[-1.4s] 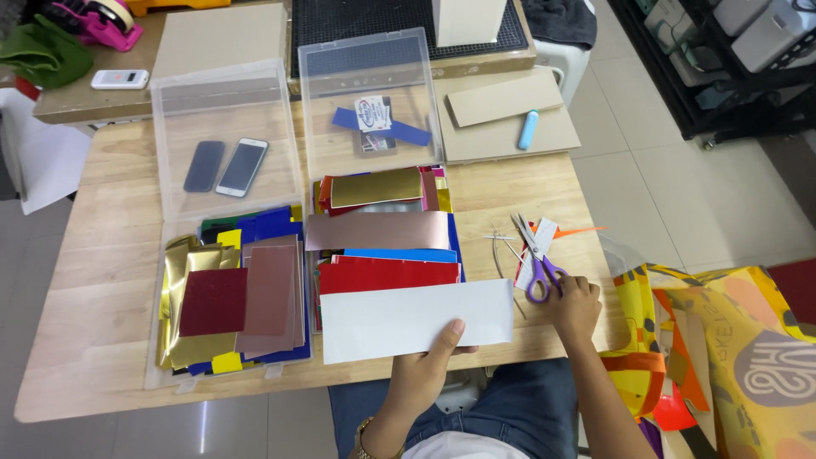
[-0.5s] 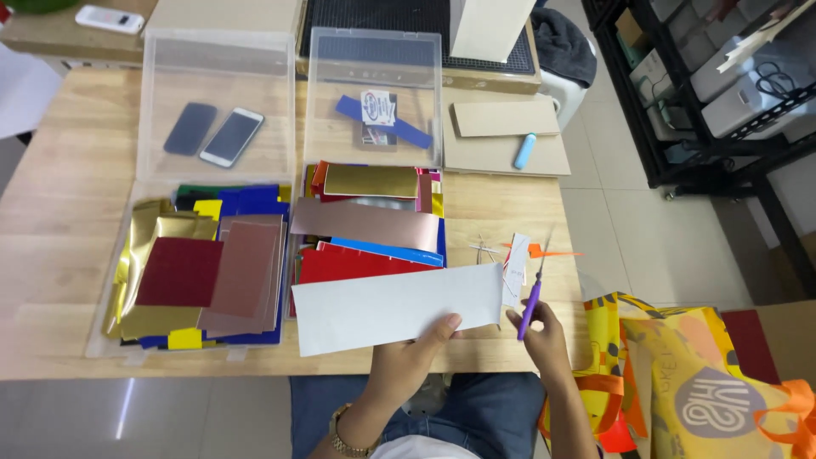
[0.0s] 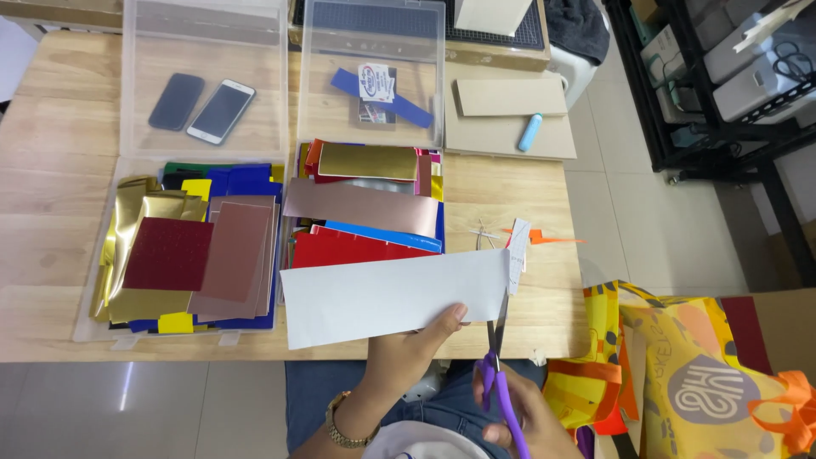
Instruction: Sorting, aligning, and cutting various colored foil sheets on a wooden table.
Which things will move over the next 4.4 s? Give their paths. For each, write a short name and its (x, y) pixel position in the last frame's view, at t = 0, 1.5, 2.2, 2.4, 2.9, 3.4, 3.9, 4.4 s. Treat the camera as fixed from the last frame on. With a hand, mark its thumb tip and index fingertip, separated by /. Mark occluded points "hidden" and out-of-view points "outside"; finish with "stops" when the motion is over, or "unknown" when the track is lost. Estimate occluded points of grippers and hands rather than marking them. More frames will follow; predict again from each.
purple-handled scissors: (493, 366) (511, 329) (471, 350) (467, 358) (471, 358) (469, 357) stops
gold foil strip with white backing: (395, 297) (433, 291) (437, 224) (446, 226) (447, 233) (442, 234) (438, 233) (435, 235)
left hand: (461, 312)/(449, 285) (486, 306)/(481, 321) (432, 260)/(424, 231) (439, 274)/(418, 237) (438, 285)/(415, 251) (437, 287)/(414, 254) (435, 286)/(412, 252) (453, 288)/(425, 253)
right hand: (482, 428)/(475, 404) (489, 352)/(499, 363) (460, 384)/(457, 383) (451, 397)/(455, 391) (454, 399)/(456, 393) (453, 398)/(455, 394) (447, 392)/(459, 394) (443, 387)/(458, 394)

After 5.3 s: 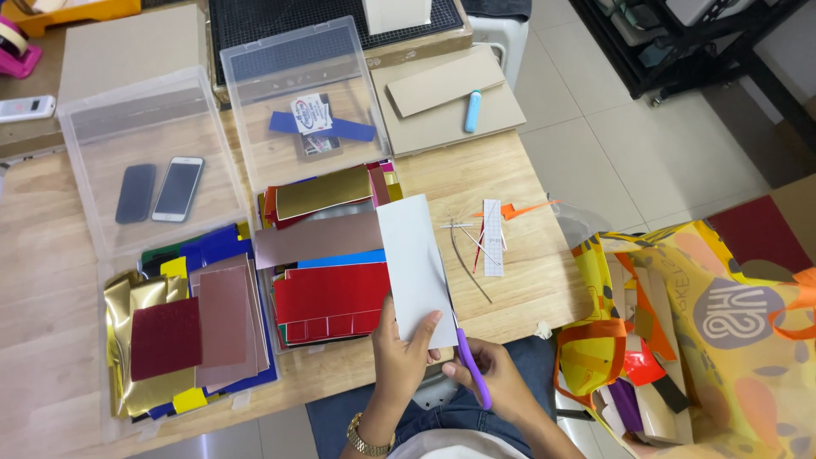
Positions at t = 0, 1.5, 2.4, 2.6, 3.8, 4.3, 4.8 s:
purple-handled scissors: (462, 339) (480, 304) (509, 273) stops
gold foil strip with white backing: (417, 272) (328, 250) (348, 255) (341, 260) (331, 253) stops
stack of glossy red foil sheets: (334, 301) (334, 301) (358, 298) (352, 302) (351, 285) (348, 286) (339, 284)
left hand: (438, 315)/(415, 287) (320, 286)/(321, 278) (358, 298)/(350, 261) (317, 283)/(339, 263) (369, 325)/(366, 286) (363, 327)/(367, 320) (362, 333)/(366, 317)
right hand: (441, 367)/(431, 357) (472, 326)/(472, 333) (466, 313)/(473, 278) (407, 330)/(392, 283) (399, 310)/(388, 277) (394, 308)/(385, 289) (366, 285)/(367, 254)

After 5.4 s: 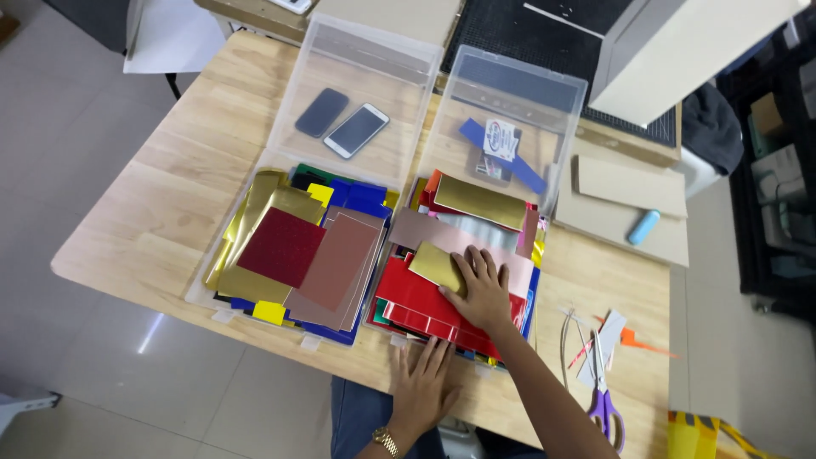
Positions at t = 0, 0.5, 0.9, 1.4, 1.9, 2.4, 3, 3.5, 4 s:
gold foil strip with white backing: (446, 272) (468, 281) stops
stack of glossy red foil sheets: (433, 303) (458, 311) stops
left hand: (465, 386)/(452, 344) (466, 388)/(459, 347) (467, 383)/(463, 347) (463, 389)/(463, 350) (418, 251)/(393, 223) (436, 250)/(405, 226) (420, 270)/(399, 250) (413, 294)/(395, 274) (419, 289)/(402, 259)
right hand: (441, 287)/(454, 252) (461, 199)/(475, 176) (454, 208)/(471, 195) (473, 207)/(485, 192) (555, 290)/(561, 278) (544, 281)/(551, 271) (533, 305)/(552, 300) (517, 320)/(545, 309) (519, 315)/(546, 304)

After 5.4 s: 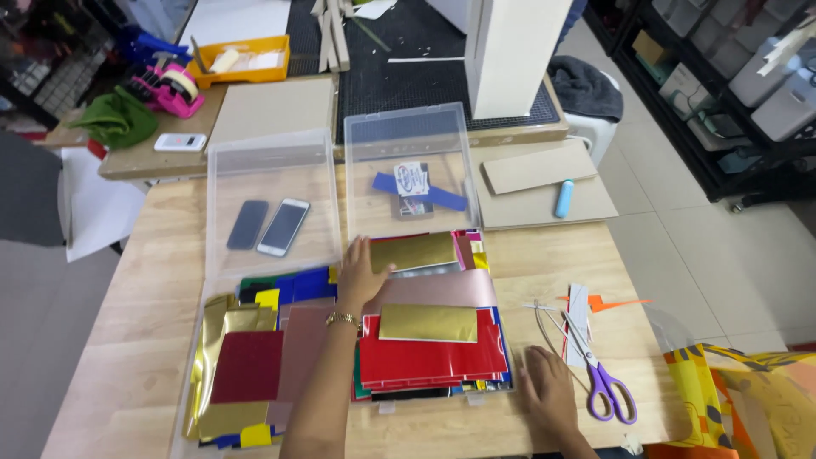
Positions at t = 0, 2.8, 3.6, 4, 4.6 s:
square pink foil sheet with white backing: hidden outside outside outside (500, 403)
left hand: (392, 269)/(367, 237) (473, 404)/(483, 389) outside outside (471, 434)/(460, 442)
right hand: (521, 364)/(527, 348) outside outside/(750, 415) outside/(678, 432) (569, 405)/(567, 396)

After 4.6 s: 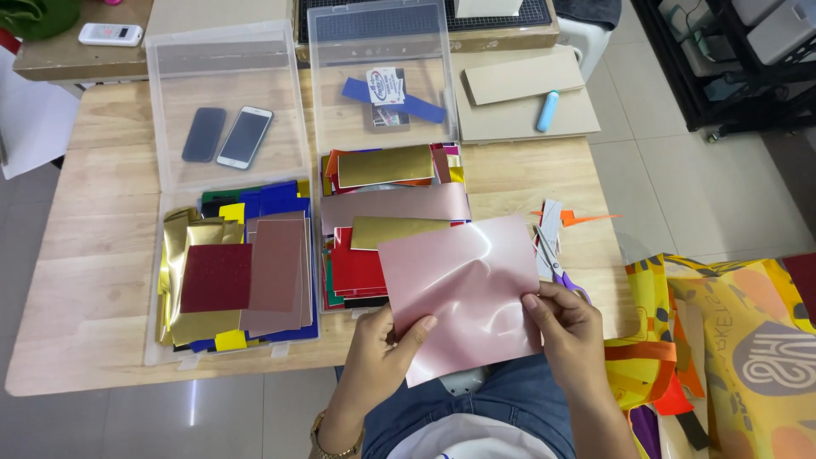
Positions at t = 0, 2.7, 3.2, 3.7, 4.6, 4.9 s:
square pink foil sheet with white backing: (462, 297) hidden hidden hidden (229, 231) (229, 231)
rolled rose-gold foil: hidden hidden hidden hidden (609, 308) (498, 295)
yellow tote bag with orange handles: (717, 357) (717, 357) (693, 360) (682, 379) (688, 320) (688, 320)
right hand: (527, 298)/(525, 292) (657, 392)/(696, 410) (606, 375)/(614, 372) (656, 402)/(673, 406) (651, 320)/(571, 310) (531, 299)/(504, 278)

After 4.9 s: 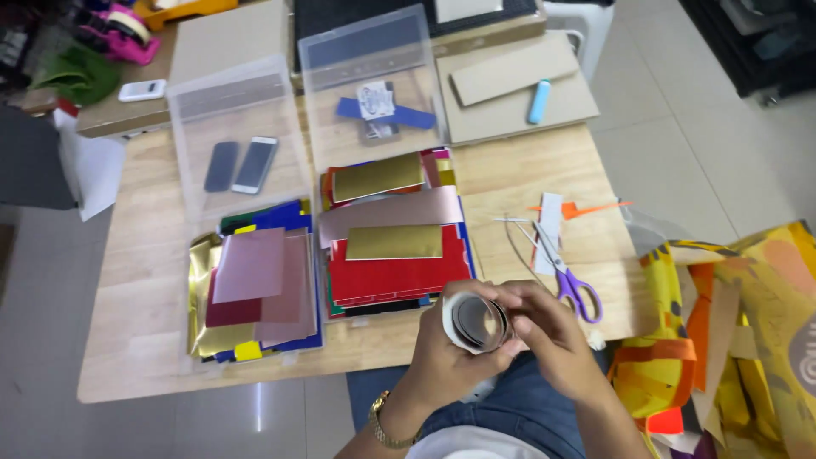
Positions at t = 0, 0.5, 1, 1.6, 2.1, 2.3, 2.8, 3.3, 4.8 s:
rolled rose-gold foil: (477, 321) (430, 340) (406, 338) (384, 326) (380, 339) (381, 337) (357, 338) (368, 326) (312, 300)
left hand: (521, 340)/(500, 301) (462, 347)/(448, 304) (427, 355)/(418, 310) (400, 341)/(399, 299) (406, 355)/(409, 316) (408, 351)/(409, 311) (385, 358)/(384, 302) (391, 348)/(391, 285) (306, 287)/(286, 266)
right hand: (517, 323)/(494, 301) (470, 349)/(473, 322) (445, 365)/(455, 338) (438, 356)/(444, 351) (435, 345)/(433, 339) (431, 342)/(433, 343) (414, 351)/(412, 342) (421, 349)/(423, 352) (554, 326)/(549, 324)

